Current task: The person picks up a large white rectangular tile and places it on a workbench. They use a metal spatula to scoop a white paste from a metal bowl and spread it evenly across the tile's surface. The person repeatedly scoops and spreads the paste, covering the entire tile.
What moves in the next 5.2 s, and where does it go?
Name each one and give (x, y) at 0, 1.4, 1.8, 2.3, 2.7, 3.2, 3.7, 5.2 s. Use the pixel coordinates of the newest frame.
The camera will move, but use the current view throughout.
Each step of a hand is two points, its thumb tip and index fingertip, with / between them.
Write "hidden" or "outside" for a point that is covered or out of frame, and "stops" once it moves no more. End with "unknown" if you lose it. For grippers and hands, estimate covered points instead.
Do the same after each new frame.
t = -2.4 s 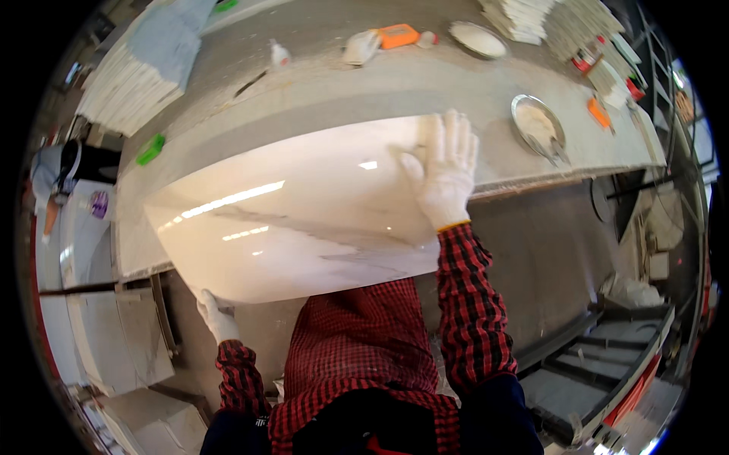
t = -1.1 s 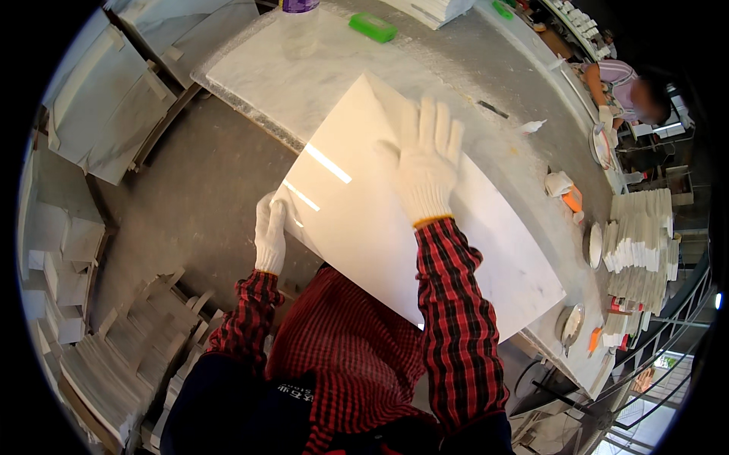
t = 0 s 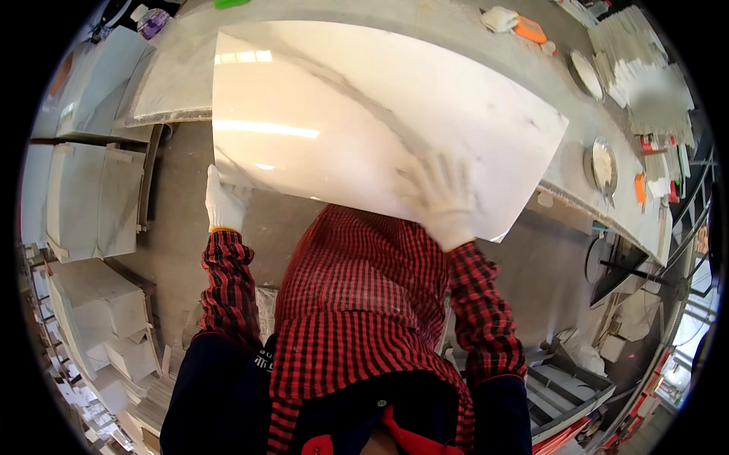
large white marble tile: (370, 125) (389, 133) (374, 143) (372, 137) (373, 137) (377, 135) (367, 136) (389, 144)
left hand: (210, 166)/(226, 164) (206, 167)/(215, 160) (209, 175)/(220, 172) (209, 178)/(218, 177) (206, 180)/(213, 179) (207, 179)/(213, 177) (213, 180)/(217, 178) (210, 175)/(216, 173)
right hand: (407, 193)/(416, 158) (501, 237)/(475, 228) (511, 236)/(516, 230) (392, 172)/(405, 130) (384, 137)/(401, 96) (489, 124)/(533, 111) (485, 199)/(522, 192) (505, 220)/(490, 217)

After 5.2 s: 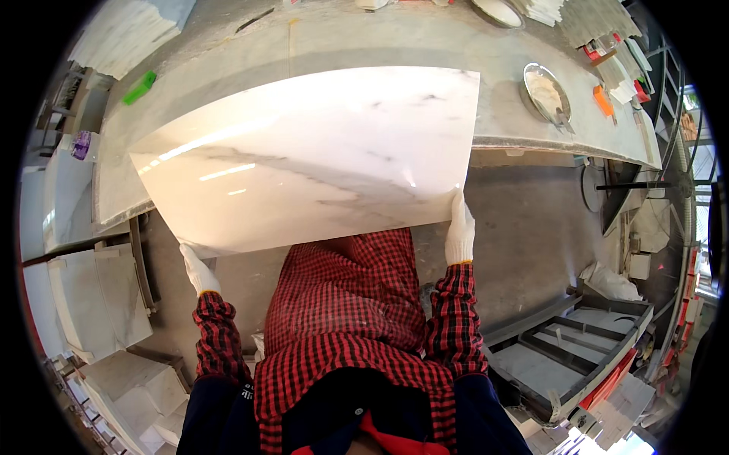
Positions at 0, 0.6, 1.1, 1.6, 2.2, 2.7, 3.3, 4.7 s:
large white marble tile: (319, 163) (320, 163) (304, 171) (287, 214) (304, 314) (314, 308) (337, 307) (316, 164)
left hand: (181, 245)/(188, 241) (166, 197)/(175, 197) (173, 189)/(190, 196) (144, 237)/(160, 222) (142, 286)/(166, 288) (168, 279)/(173, 266) (162, 256)/(167, 237) (162, 148)/(180, 129)
right hand: (461, 194)/(449, 194) (468, 187)/(456, 196) (494, 156)/(471, 153) (521, 192)/(505, 175) (511, 282)/(500, 268) (513, 292)/(513, 262) (492, 266)/(470, 266) (521, 203)/(504, 188)

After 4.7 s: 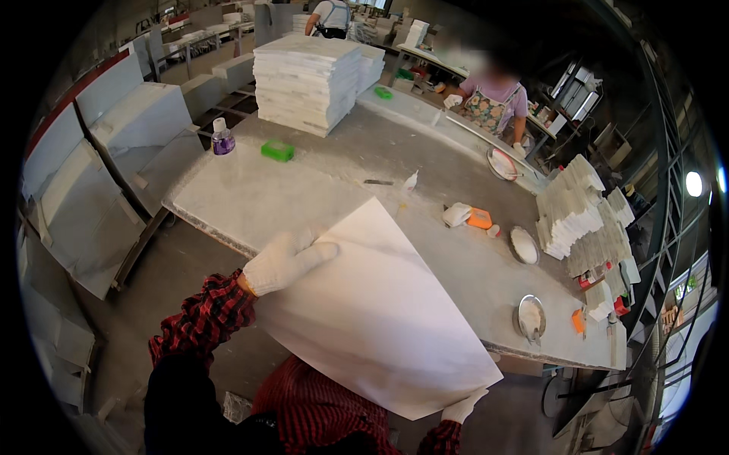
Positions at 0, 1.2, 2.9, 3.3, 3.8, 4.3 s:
large white marble tile: (374, 313) (374, 297) (396, 291) (398, 294) (395, 297) (392, 299)
left hand: (332, 249)/(333, 241) (357, 213)/(351, 217) (378, 194)/(379, 176) stops
right hand: (487, 390)/(476, 379) (473, 386)/(458, 385) (530, 357)/(538, 360) (525, 348)/(529, 348) (538, 337)/(533, 336) (534, 334)/(535, 332)

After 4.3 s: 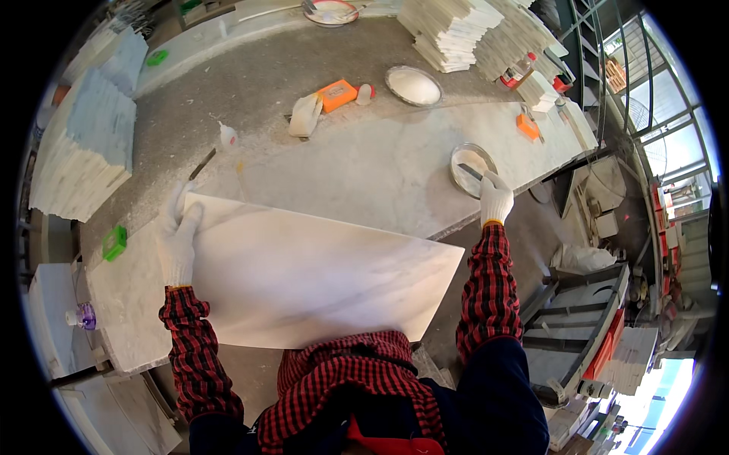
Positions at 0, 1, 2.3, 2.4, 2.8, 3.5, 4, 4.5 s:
large white marble tile: (308, 279) (282, 276) (264, 276) (261, 277) (262, 277) (261, 278) (267, 274) (277, 276)
flat metal spatula: (472, 173) (325, 148) (227, 171) (227, 172) (228, 171) (232, 164) (315, 157) (500, 187)
left hand: (195, 208)/(183, 185) (206, 206)/(194, 180) (210, 207)/(190, 182) (208, 206)/(189, 180) stops
right hand: (487, 178)/(487, 173) (345, 154)/(339, 149) (241, 167)/(238, 159) (241, 167)/(238, 159) (244, 166)/(242, 158) (253, 163)/(247, 151) (339, 162)/(337, 153) (512, 189)/(514, 182)

